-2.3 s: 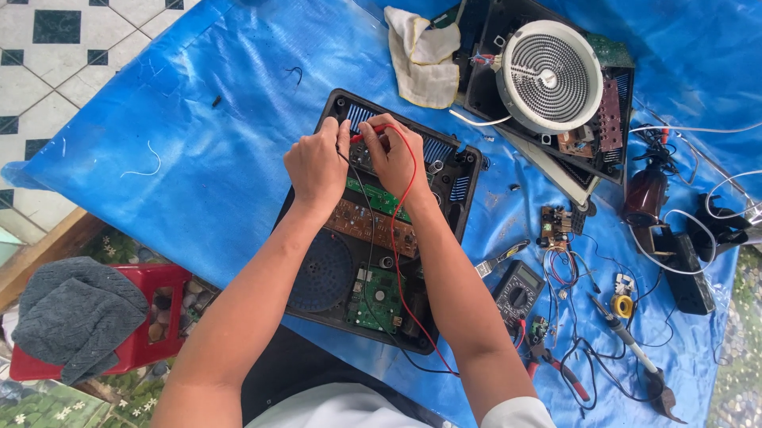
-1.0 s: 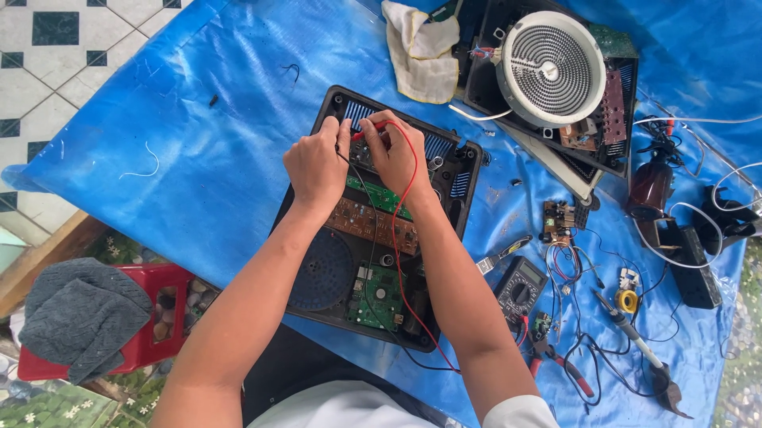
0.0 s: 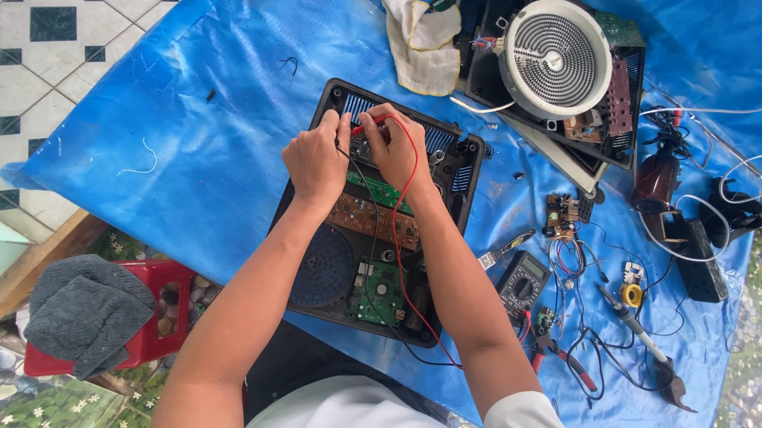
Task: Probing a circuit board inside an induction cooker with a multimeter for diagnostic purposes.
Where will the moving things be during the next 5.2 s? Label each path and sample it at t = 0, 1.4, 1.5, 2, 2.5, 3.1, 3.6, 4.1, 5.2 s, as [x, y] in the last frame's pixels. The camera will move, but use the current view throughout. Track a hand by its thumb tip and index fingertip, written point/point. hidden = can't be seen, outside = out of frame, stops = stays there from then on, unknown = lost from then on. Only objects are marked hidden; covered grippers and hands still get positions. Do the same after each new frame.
black multimeter probe: [337, 143] [338, 146] [339, 146] [338, 147] [340, 143] [349, 132] [344, 133] stops

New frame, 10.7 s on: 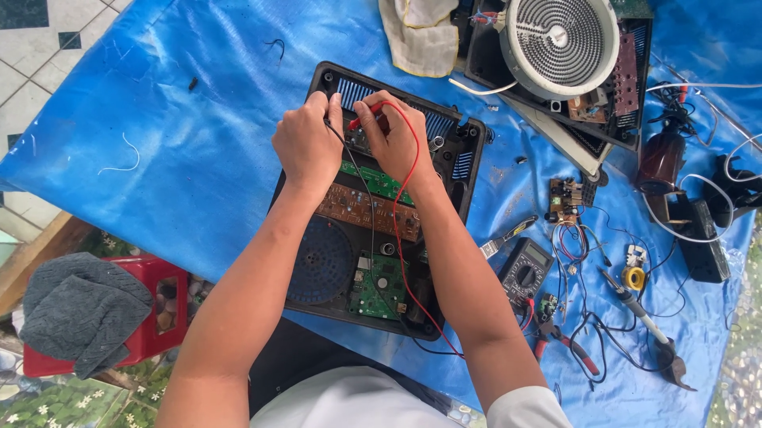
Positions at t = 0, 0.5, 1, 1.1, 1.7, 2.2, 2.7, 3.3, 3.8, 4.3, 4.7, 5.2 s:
right hand: [356, 103]/[359, 119] [357, 103]/[358, 118] [357, 103]/[359, 117] [358, 104]/[359, 117] [357, 104]/[359, 117] [358, 103]/[358, 115] [361, 104]/[363, 121] [358, 107]/[360, 127] [358, 106]/[361, 126] [355, 107]/[360, 128] [355, 108]/[361, 127] [369, 99]/[375, 118]

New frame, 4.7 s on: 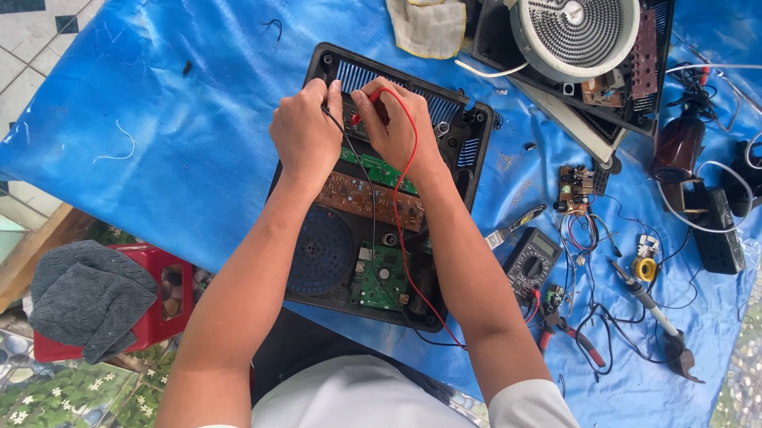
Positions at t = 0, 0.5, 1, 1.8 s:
red multimeter probe: [361, 112] [372, 101] stops
right hand: [355, 91]/[361, 112] [369, 82]/[376, 102] [369, 83]/[373, 101] [364, 86]/[370, 103]

